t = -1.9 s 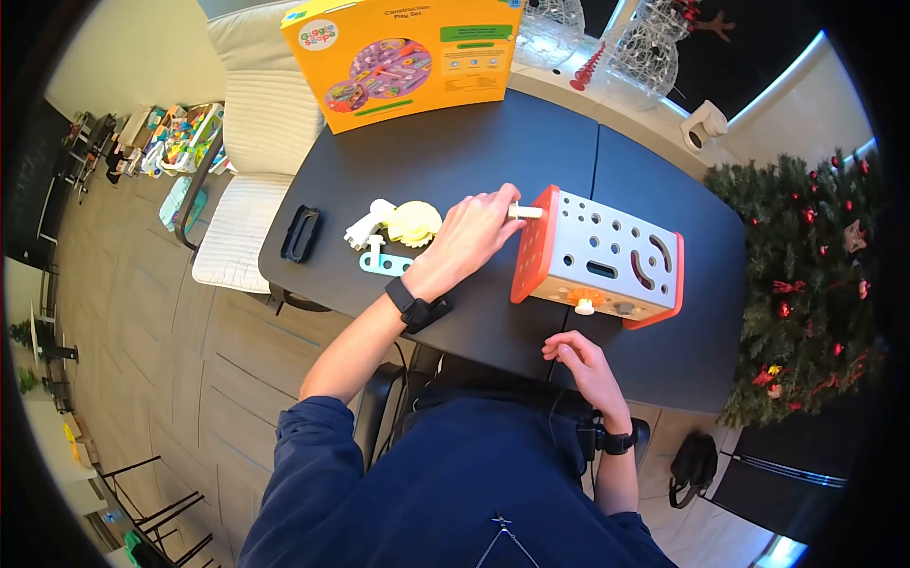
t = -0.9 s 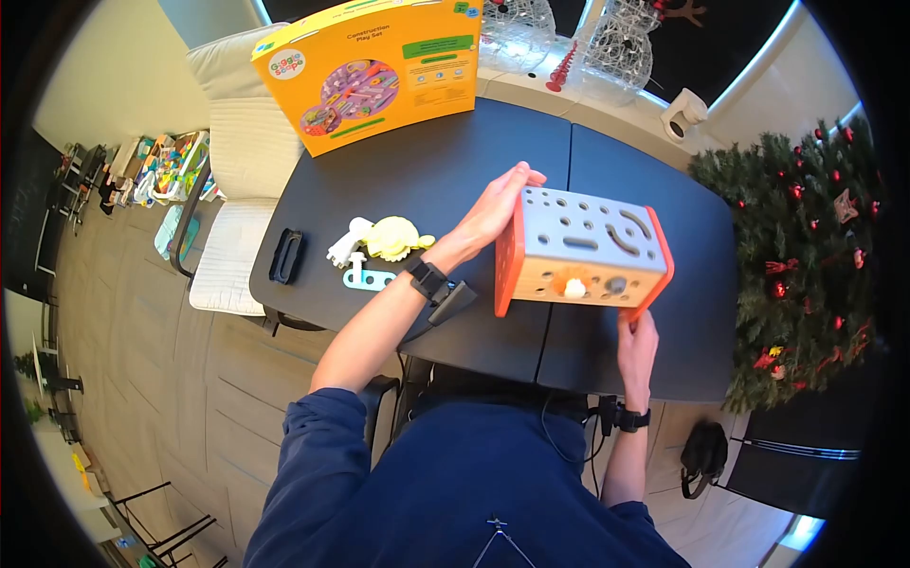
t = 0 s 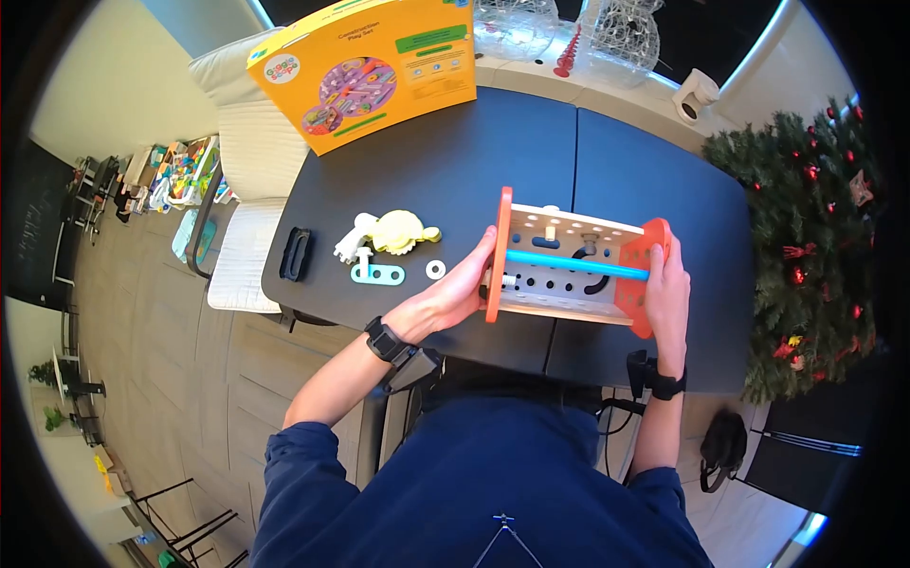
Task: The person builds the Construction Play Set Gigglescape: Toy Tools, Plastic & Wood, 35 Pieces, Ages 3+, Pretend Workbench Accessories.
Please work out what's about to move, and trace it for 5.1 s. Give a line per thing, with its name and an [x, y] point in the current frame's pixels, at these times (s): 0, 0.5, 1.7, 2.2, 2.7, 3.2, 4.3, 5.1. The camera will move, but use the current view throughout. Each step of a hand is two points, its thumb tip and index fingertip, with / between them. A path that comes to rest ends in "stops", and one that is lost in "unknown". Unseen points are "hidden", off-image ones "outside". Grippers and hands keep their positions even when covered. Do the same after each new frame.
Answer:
cream toy bolt: [500, 280] [491, 276] [491, 276] [491, 276] [484, 276] stops
white toy nut: [435, 268] [439, 267] [529, 291] [523, 275] [509, 274] hidden hidden hidden
left hand: [491, 226]/[514, 252] [435, 275]/[439, 254] [524, 306]/[534, 278] [468, 262]/[459, 271] [476, 264]/[471, 294] [469, 269]/[467, 282] stops
right hand: [659, 247]/[662, 229] [651, 225]/[653, 218] [534, 299]/[544, 293] [521, 280]/[526, 277] [508, 283]/[510, 275] [501, 282]/[507, 273] stops

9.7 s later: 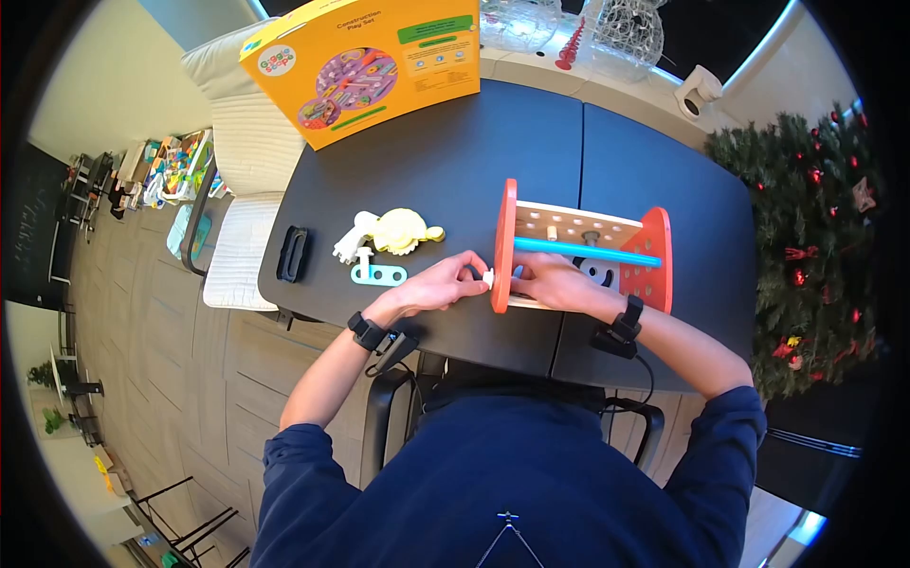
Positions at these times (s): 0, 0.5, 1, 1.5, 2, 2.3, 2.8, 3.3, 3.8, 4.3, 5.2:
wooden toy toolbox with red ends: [582, 254] [581, 254] [581, 254] [582, 254] [582, 256] [583, 257] [583, 257] [581, 253] [595, 225] [584, 232] [567, 247]
cream toy bolt: [489, 278] [488, 278] [489, 280] [489, 280] [489, 280] [492, 279] [493, 279] [503, 271] hidden hidden [472, 196]
left hand: [489, 271]/[484, 284] [491, 274]/[484, 282] [489, 269]/[484, 280] [490, 271]/[481, 288] [489, 275]/[480, 292] [488, 274]/[481, 283] [483, 236]/[501, 235] [491, 205]/[521, 218] [498, 187]/[499, 167] [486, 236]/[486, 206] [460, 282]/[471, 242]
right hand: [505, 285]/[507, 273] [505, 286]/[506, 275] [505, 285]/[507, 273] [504, 285]/[505, 274] [505, 281]/[504, 276] [519, 288]/[519, 274] [677, 260]/[654, 264] [666, 231]/[635, 221] [702, 231]/[667, 201] [681, 259]/[653, 231] [641, 265]/[625, 247]

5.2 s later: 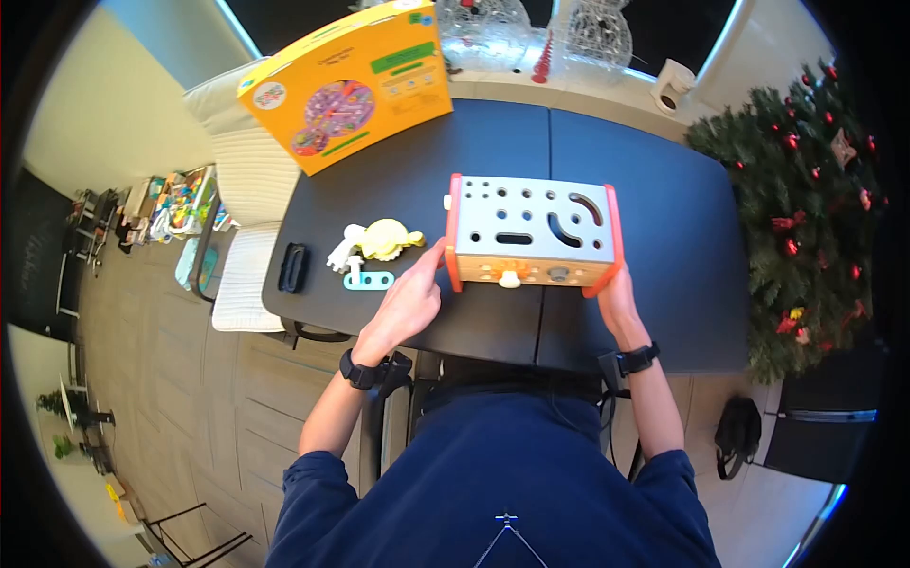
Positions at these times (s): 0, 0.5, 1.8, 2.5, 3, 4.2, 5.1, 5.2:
white round-headed toy screw: [355, 267] hidden [530, 220] [609, 237] stops
left hand: [435, 274]/[443, 238] [357, 265]/[344, 253] [532, 232]/[517, 208] [606, 244]/[596, 221] [603, 250]/[601, 208] [598, 254]/[592, 227] stops
right hand: [610, 245]/[595, 233] [633, 250]/[622, 234] [636, 241]/[625, 233] [627, 242]/[607, 227] [615, 243]/[610, 233] [606, 247]/[606, 238] [602, 236]/[602, 223] [603, 242]/[600, 228]

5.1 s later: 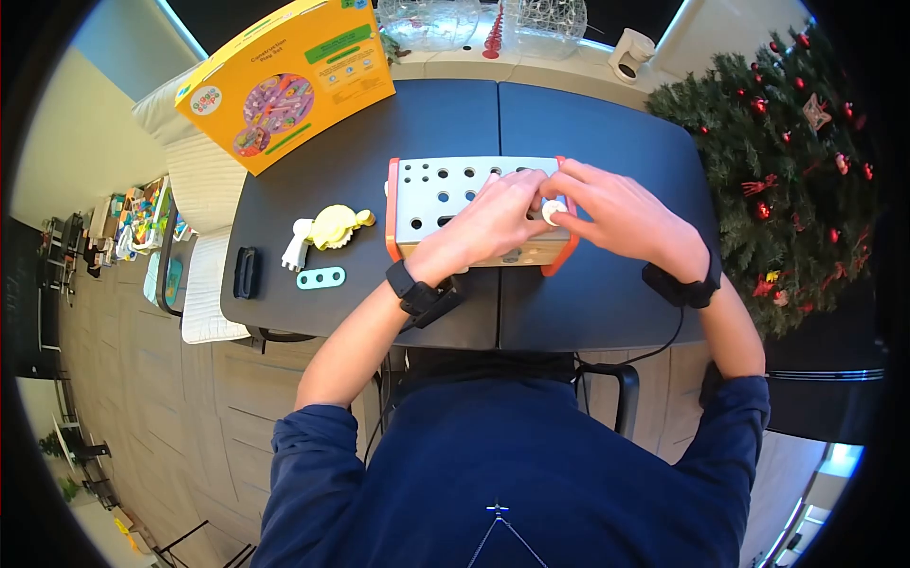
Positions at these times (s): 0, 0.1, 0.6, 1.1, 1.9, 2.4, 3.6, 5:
yellow and white toy saw: [327, 230] [327, 230] [327, 230] [327, 230] [327, 230] [327, 230] [327, 230] [347, 162]
left hand: [548, 224]/[544, 199] [546, 224]/[544, 199] [545, 225]/[540, 202] [546, 229]/[555, 174] [540, 226]/[559, 161] [548, 232]/[563, 162] [525, 227]/[571, 175] [327, 189]/[324, 161]
right hand: [551, 209]/[551, 195] [553, 216]/[549, 201] [559, 217]/[555, 204] [543, 211]/[549, 202] [560, 220]/[577, 209] [558, 212]/[566, 204] [558, 239]/[569, 216] [542, 137]/[569, 153]

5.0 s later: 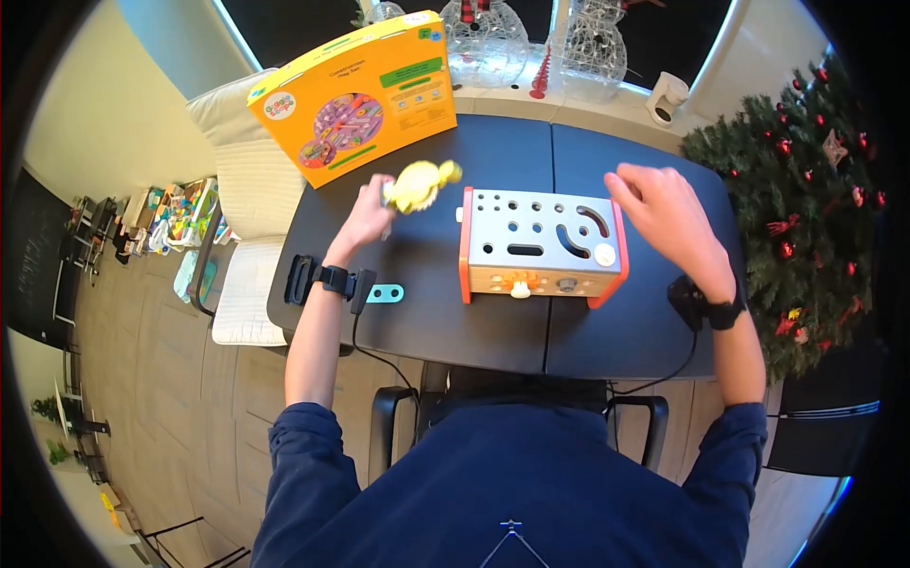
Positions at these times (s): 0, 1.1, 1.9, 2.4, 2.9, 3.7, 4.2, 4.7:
yellow and white toy saw: [418, 186] [492, 205] [494, 216] [491, 209] [489, 201] [488, 206] [487, 207] [484, 219]
teal three-hole strip: [384, 294] [384, 294] [384, 294] [384, 294] [387, 288] [485, 250] stops
left hand: [393, 209]/[392, 182] [502, 207]/[494, 160] [492, 207]/[489, 182] [442, 223]/[447, 193] [380, 301]/[377, 282] [477, 264]/[484, 227] [469, 264]/[471, 220] [324, 262]/[310, 241]
right hand: [611, 179]/[630, 194] [431, 132]/[451, 160] [445, 164]/[462, 180] [443, 161]/[453, 180] [437, 159]/[453, 181] [432, 139]/[458, 184] [434, 136]/[455, 184] [435, 157]/[462, 194]

